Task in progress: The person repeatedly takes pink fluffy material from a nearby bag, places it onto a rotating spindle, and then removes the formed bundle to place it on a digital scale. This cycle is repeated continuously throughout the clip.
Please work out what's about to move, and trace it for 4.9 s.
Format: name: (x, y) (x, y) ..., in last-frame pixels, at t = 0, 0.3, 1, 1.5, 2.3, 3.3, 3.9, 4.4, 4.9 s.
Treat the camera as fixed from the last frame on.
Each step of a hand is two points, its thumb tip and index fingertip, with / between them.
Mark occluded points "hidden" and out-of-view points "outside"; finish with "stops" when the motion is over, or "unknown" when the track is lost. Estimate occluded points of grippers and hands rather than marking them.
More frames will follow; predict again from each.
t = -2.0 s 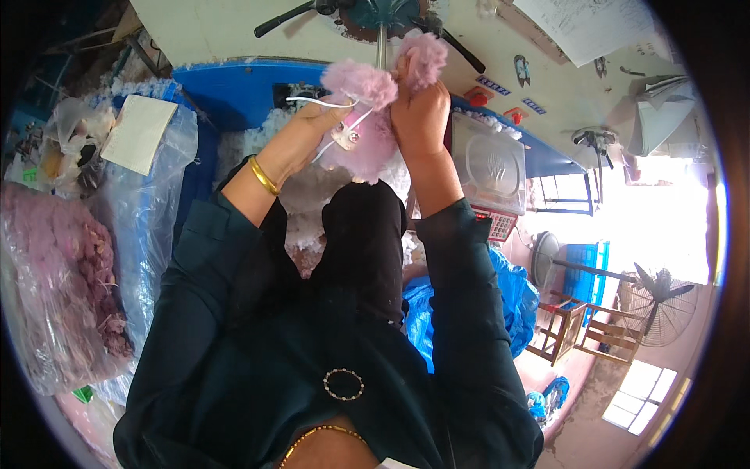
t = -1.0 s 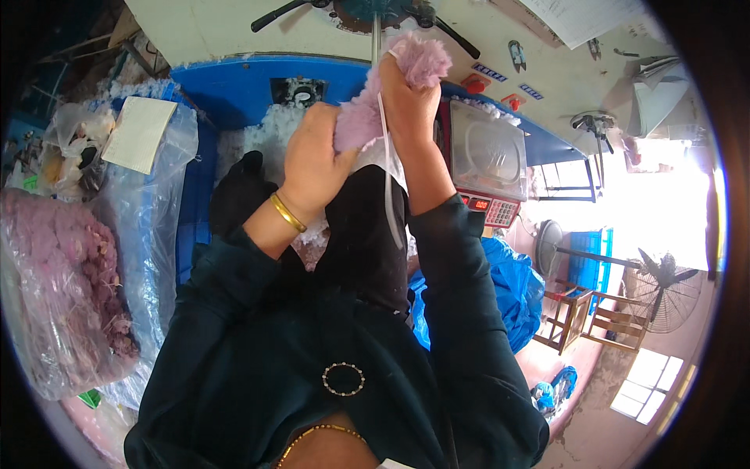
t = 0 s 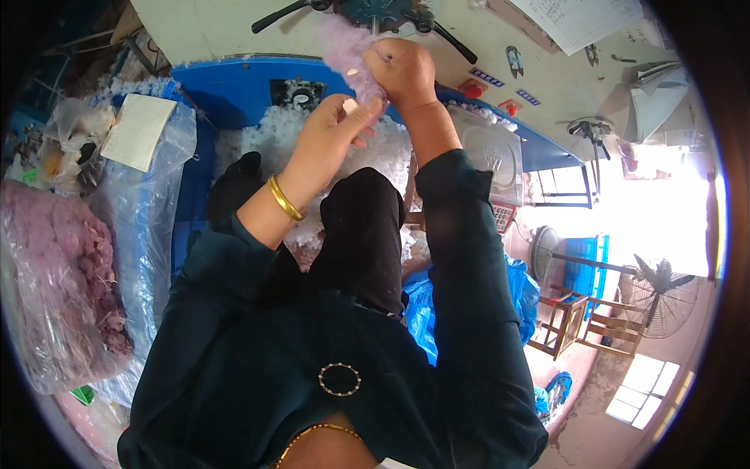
pink plush bunny: (356, 64) (351, 94) (349, 117) (355, 83) (372, 66) (344, 75) (356, 77) (358, 92) (367, 95)
left hand: (372, 105)/(371, 106) (368, 152)/(346, 133) (370, 149)/(358, 141) (364, 86)/(368, 89) (353, 112)/(367, 92) (363, 104)/(368, 96) (333, 96)/(349, 115) (362, 110)/(365, 100) (370, 124)/(354, 103)
right hand: (363, 56)/(378, 59) (365, 88)/(379, 95) (362, 77)/(377, 87) (358, 53)/(371, 63) (379, 74)/(380, 78) (335, 88)/(367, 76) (319, 105)/(355, 85) (376, 72)/(368, 78) (374, 76)/(364, 90)

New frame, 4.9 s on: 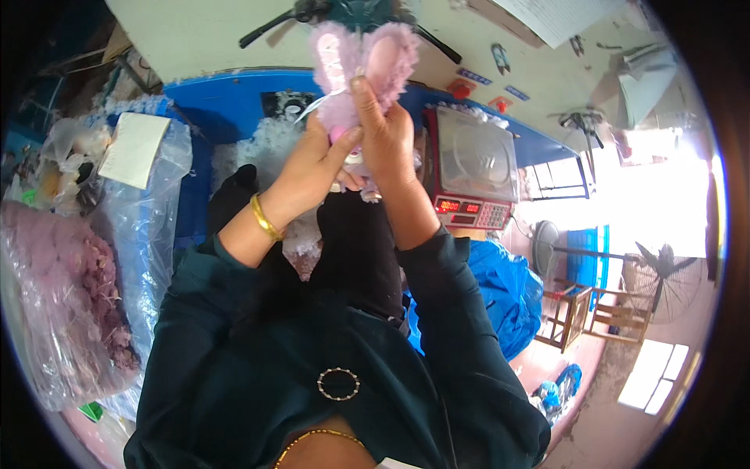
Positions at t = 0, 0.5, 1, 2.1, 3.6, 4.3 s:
pink plush bunny: (354, 103) (471, 153) (474, 156) (393, 88) hidden hidden
pink plush bunny: hidden hidden hidden hidden (124, 240) (297, 196)
left hand: (358, 132)/(342, 112) (344, 190)/(356, 178) (309, 199)/(321, 204) (387, 124)/(366, 81) (130, 250)/(123, 250) (272, 219)/(287, 214)
right hand: (358, 85)/(350, 99) (467, 149)/(470, 135) (522, 149)/(520, 167) (363, 131)/(372, 99) (376, 225)/(367, 207) (296, 222)/(288, 185)

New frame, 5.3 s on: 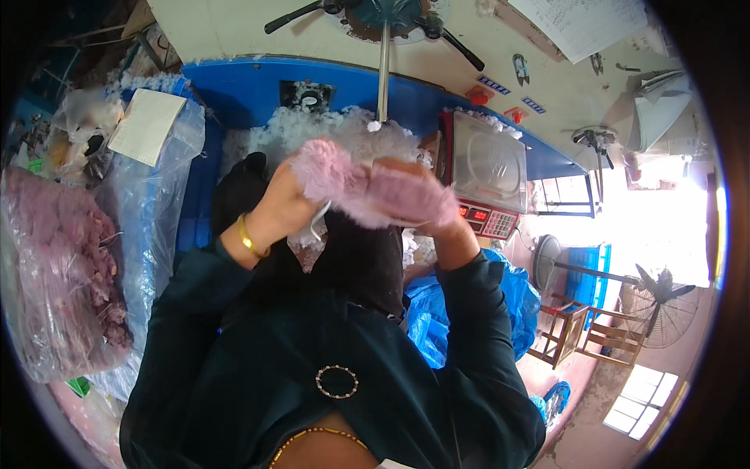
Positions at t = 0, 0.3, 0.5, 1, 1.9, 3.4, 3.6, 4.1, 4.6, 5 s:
pink plush bunny: (366, 190) (373, 119) (366, 95) (376, 112) (381, 115) (368, 78) (364, 101) (356, 109) (359, 117) (365, 82)
left hand: (332, 185)/(347, 167) (366, 106)/(374, 105) (357, 92)/(360, 80) (354, 111)/(362, 99) (374, 148)/(357, 124) (394, 129)/(368, 123) (382, 153)/(361, 146) (351, 95)/(354, 113) (370, 156)/(357, 140) (370, 103)/(365, 93)
right hand: (375, 213)/(367, 183) (390, 132)/(397, 113) (377, 91)/(398, 62) (397, 86)/(404, 70) (392, 70)/(393, 72) (369, 48)/(384, 51) (373, 79)/(388, 84) (366, 57)/(380, 62) (361, 71)/(378, 72) (365, 42)/(376, 45)

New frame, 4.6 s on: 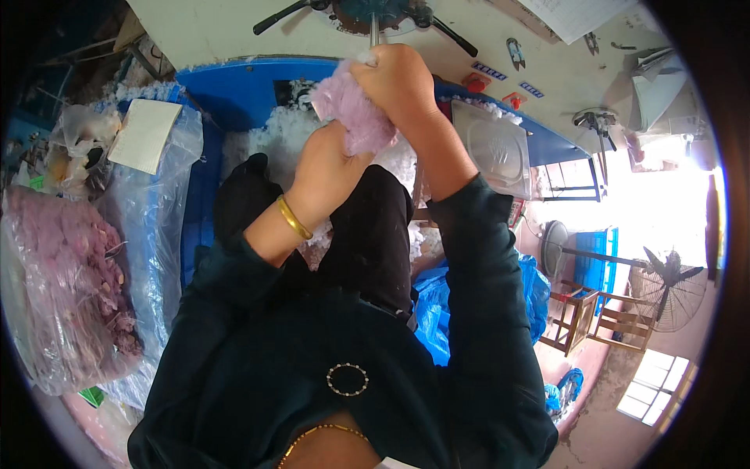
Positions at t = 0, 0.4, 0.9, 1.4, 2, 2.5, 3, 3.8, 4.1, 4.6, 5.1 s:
pink plush bunny: (354, 110) (357, 75) (360, 72) (355, 61) (371, 106) (355, 89) (356, 87) (365, 95) (375, 136) (486, 152) (475, 153)
left hand: (368, 149)/(354, 134) (364, 96)/(359, 86) (374, 127)/(374, 104) (375, 90)/(371, 72) (366, 102)/(359, 85) (373, 116)/(375, 97) (361, 117)/(367, 101) (366, 105)/(351, 95) (356, 166)/(356, 131) (322, 193)/(331, 194) (328, 212)/(332, 215)
right hand: (353, 64)/(370, 64) (354, 35)/(367, 37) (378, 85)/(382, 92) (373, 54)/(380, 59) (384, 90)/(400, 81) (373, 110)/(376, 90) (355, 117)/(377, 84) (372, 65)/(367, 70) (355, 177)/(379, 115) (497, 141)/(512, 145) (469, 141)/(487, 140)

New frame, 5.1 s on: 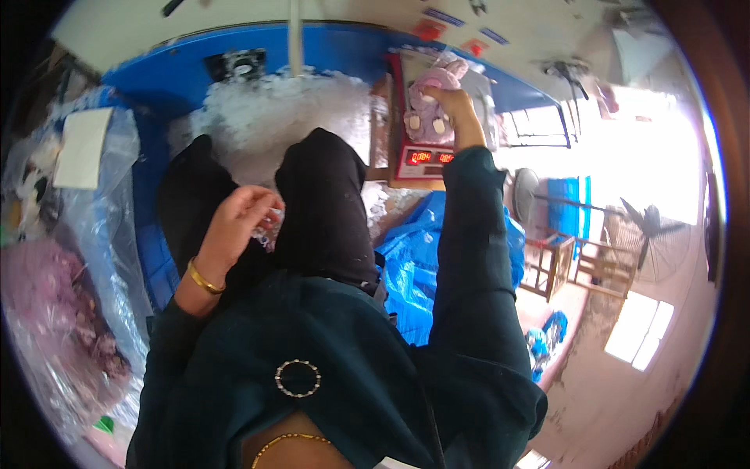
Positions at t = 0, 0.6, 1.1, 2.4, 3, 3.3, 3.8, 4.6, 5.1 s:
pink plush bunny: hidden hidden hidden (214, 185) (259, 157) (288, 168) (307, 91) (290, 68) (311, 46)
left hand: (269, 197)/(276, 199) (83, 281)/(84, 307) (72, 276)/(65, 288) (210, 208)/(217, 175) (253, 196)/(261, 155) (265, 172)/(272, 149) (278, 91)/(282, 74) (261, 50)/(281, 49) (296, 93)/(282, 74)
right hand: (423, 94)/(443, 91) (479, 192)/(484, 178) (422, 164)/(423, 141) (219, 175)/(213, 144) (268, 204)/(251, 144) (299, 191)/(284, 151) (318, 105)/(312, 75) (295, 5)/(316, 1) (314, 16)/(320, 7)

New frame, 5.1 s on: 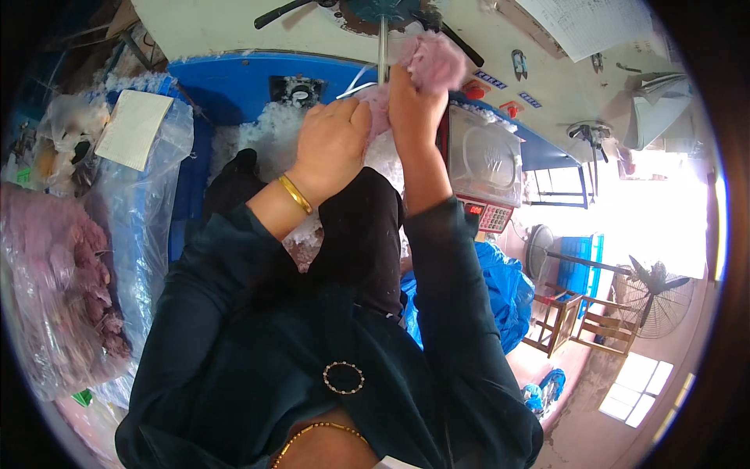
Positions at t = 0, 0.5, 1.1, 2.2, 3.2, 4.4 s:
pink plush bunny: (393, 94) (385, 114) (348, 165) (369, 78) (358, 99) (368, 106)
left hand: (372, 132)/(364, 113) (374, 144)/(356, 122) (351, 137)/(371, 142) (364, 76)/(375, 85) (376, 107)/(377, 111) (346, 128)/(356, 100)
right hand: (400, 67)/(405, 60) (388, 72)/(399, 63) (345, 208)/(373, 191) (370, 44)/(387, 52) (374, 68)/(389, 83) (386, 103)/(394, 119)

